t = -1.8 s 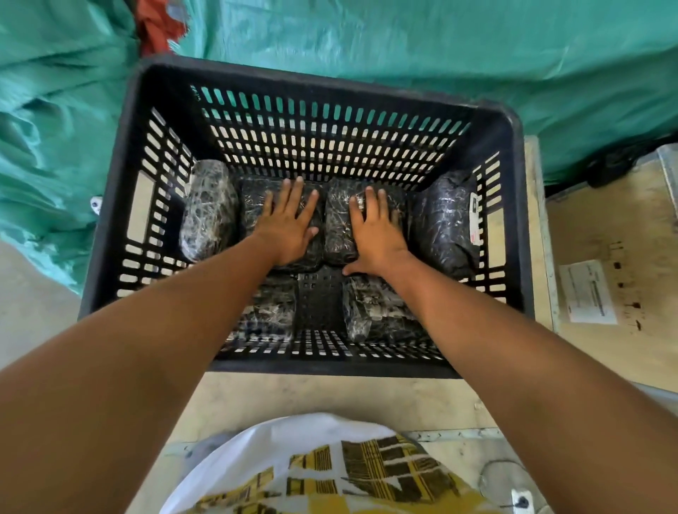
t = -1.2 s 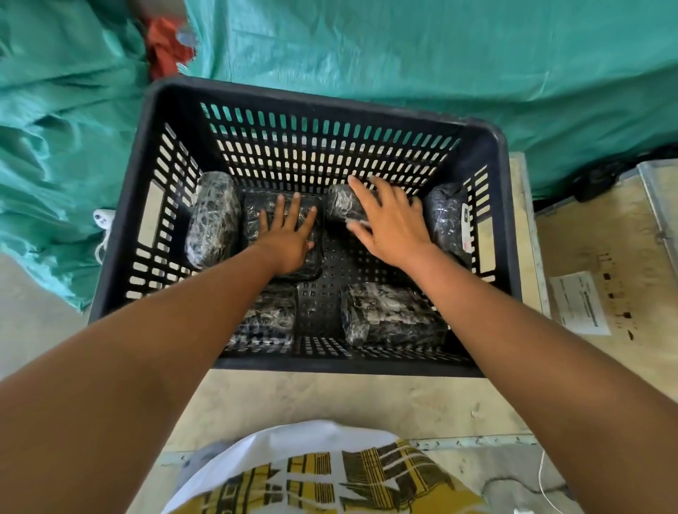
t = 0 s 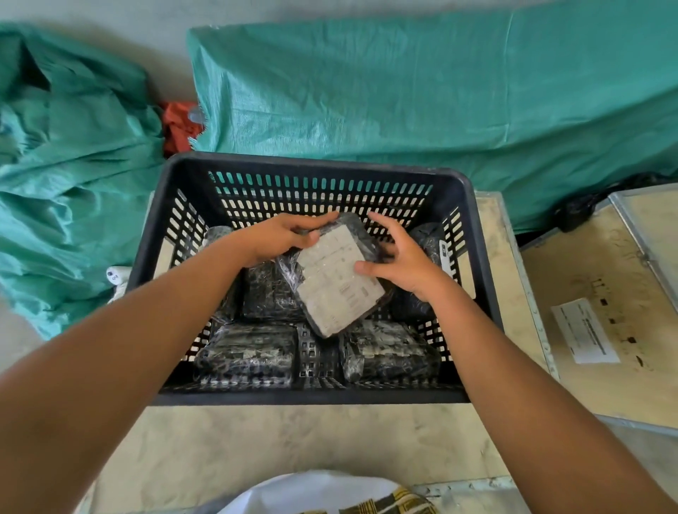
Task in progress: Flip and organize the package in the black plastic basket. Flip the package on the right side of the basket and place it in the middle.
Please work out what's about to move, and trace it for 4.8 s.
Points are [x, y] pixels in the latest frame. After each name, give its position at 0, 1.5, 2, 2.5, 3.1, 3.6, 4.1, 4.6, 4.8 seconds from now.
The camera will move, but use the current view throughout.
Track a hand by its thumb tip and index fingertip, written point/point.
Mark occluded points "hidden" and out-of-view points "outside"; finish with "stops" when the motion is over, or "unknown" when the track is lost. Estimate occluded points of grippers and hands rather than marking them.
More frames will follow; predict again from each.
black plastic-wrapped package with white label: [336, 276] [358, 264] [366, 272] [370, 287] [370, 287] [370, 287] hidden hidden hidden
dark gray package with red-stamped label: [422, 265] [411, 282] [419, 274] [412, 272] [412, 225] [362, 220] [367, 257] [354, 269] [355, 268]
left hand: [323, 242]/[339, 218] [358, 295]/[347, 246] [358, 298]/[357, 260] [360, 301]/[362, 257] [398, 278]/[390, 204] [334, 208]/[284, 126] [356, 258]/[354, 205] [344, 274]/[339, 225] [346, 271]/[341, 221]
right hand: [354, 270]/[363, 223] [387, 243]/[387, 227] [404, 269]/[422, 226] [401, 262]/[411, 232] [428, 196]/[446, 169] [388, 249]/[394, 177] [381, 266]/[391, 208] [366, 282]/[374, 233] [367, 279]/[376, 231]

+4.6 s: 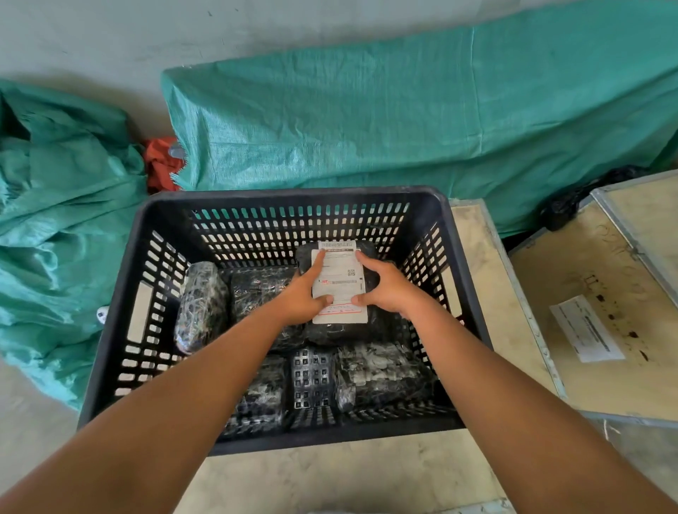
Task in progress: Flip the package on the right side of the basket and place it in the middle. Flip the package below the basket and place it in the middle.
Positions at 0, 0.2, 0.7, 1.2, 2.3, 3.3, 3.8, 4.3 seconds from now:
dark gray package with red-stamped label: [341, 291] [342, 291] [341, 288] [349, 331] stops
black package in clear wrap with barcode label: [382, 375] [382, 375] [382, 375] [379, 372] [350, 271] [346, 276] [346, 277] [353, 272]
left hand: [330, 298]/[321, 249] [333, 295]/[323, 245] [348, 301]/[342, 258] [352, 411]/[372, 360] [294, 245]/[313, 211] [331, 298]/[312, 233] [330, 294]/[312, 236] [165, 275]/[158, 230]
right hand: [354, 305]/[359, 253] [355, 301]/[360, 251] [379, 337]/[368, 304] [402, 395]/[390, 355] [386, 282]/[377, 237] [359, 266]/[367, 229] [355, 279]/[365, 236] [249, 310]/[245, 275]

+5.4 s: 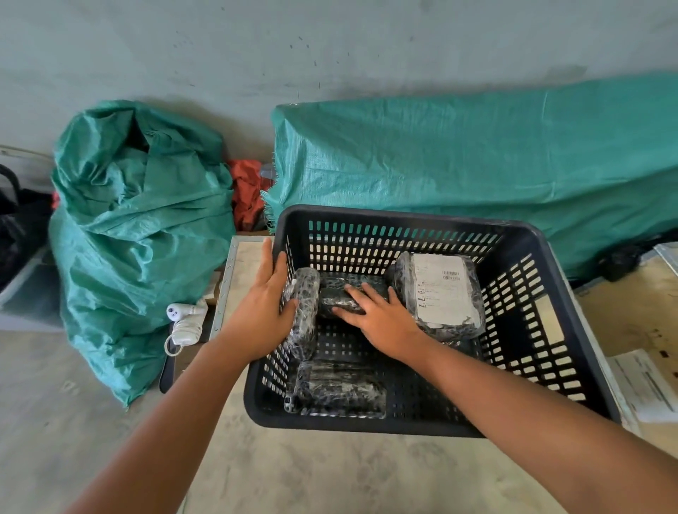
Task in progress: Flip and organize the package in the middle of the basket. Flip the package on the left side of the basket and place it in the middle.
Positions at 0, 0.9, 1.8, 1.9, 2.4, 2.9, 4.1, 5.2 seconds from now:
black plastic-wrapped package with creased label: [350, 296] [367, 289] [358, 302] [357, 312] [357, 314] [357, 313] [362, 341] [362, 341]
black bubble-wrapped package with white label: [303, 312] [303, 312] [303, 312] [303, 312] [303, 312] [303, 312] [319, 311] [405, 300]
left hand: [294, 300]/[281, 249] [348, 295]/[337, 232] [341, 288]/[329, 249] [334, 311]/[339, 266] [348, 343]/[338, 296] [346, 338]/[339, 289] [287, 292]/[284, 244] [355, 290]/[358, 237]
right hand: [364, 323]/[334, 304] [389, 267]/[378, 249] [365, 282]/[365, 255] [362, 293]/[358, 272] [384, 303]/[384, 309] [386, 332]/[365, 292] [303, 322]/[316, 278] [415, 258]/[390, 234]

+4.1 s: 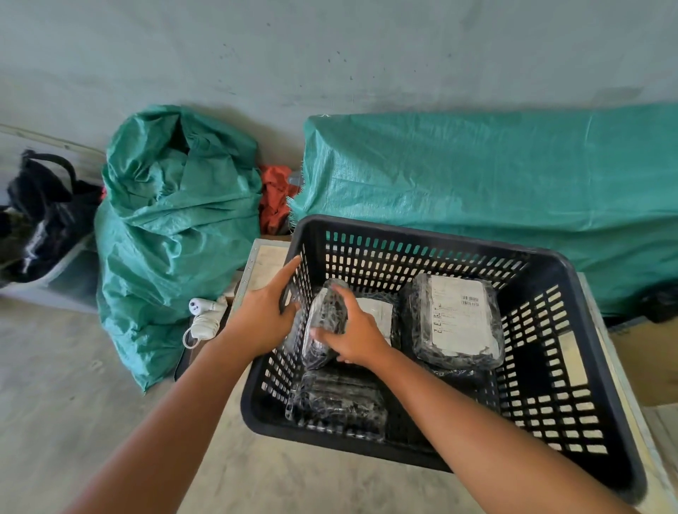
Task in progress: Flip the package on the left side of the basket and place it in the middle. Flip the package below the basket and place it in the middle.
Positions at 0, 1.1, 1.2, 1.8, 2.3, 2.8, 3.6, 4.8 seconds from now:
black bubble-wrapped package with white label: [324, 323] [397, 323] [399, 317] [376, 294] [367, 314] [367, 315] [366, 348] [366, 348]
black plastic-wrapped package with handwritten label: [340, 403] [340, 403] [340, 403] [340, 403] [340, 403] [340, 403] [344, 399] [359, 353]
left hand: [296, 300]/[298, 253] [363, 306]/[370, 252] [360, 299]/[369, 249] [353, 286]/[352, 252] [346, 310]/[348, 279] [352, 312]/[353, 278] [339, 383]/[353, 351] [340, 331]/[381, 314]
right hand: [310, 331]/[328, 289] [427, 280]/[403, 252] [427, 264]/[411, 242] [376, 322]/[393, 257] [361, 333]/[385, 282] [364, 338]/[390, 287] [381, 405]/[373, 379] [398, 365]/[392, 340]

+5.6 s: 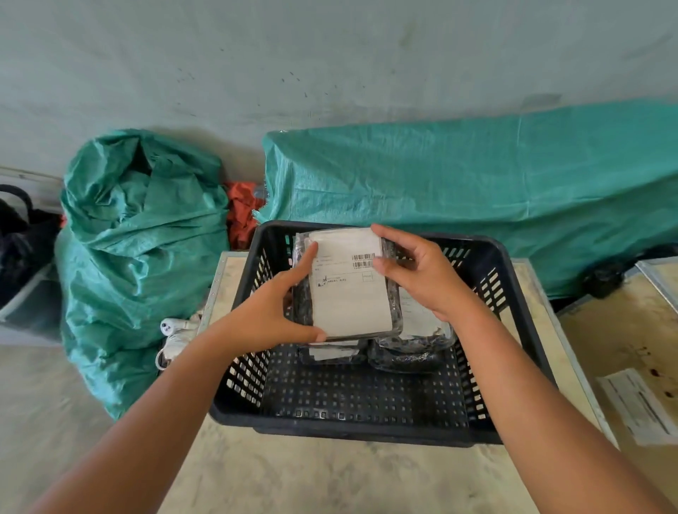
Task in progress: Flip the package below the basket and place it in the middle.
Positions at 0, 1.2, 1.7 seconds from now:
black plastic-wrapped package with handwritten label: [346, 284] [333, 299] [333, 299]
left hand: [325, 339]/[314, 246] [326, 318]/[309, 266] [325, 317]/[309, 264]
right hand: [369, 262]/[369, 227] [341, 308]/[353, 271] [344, 308]/[355, 275]

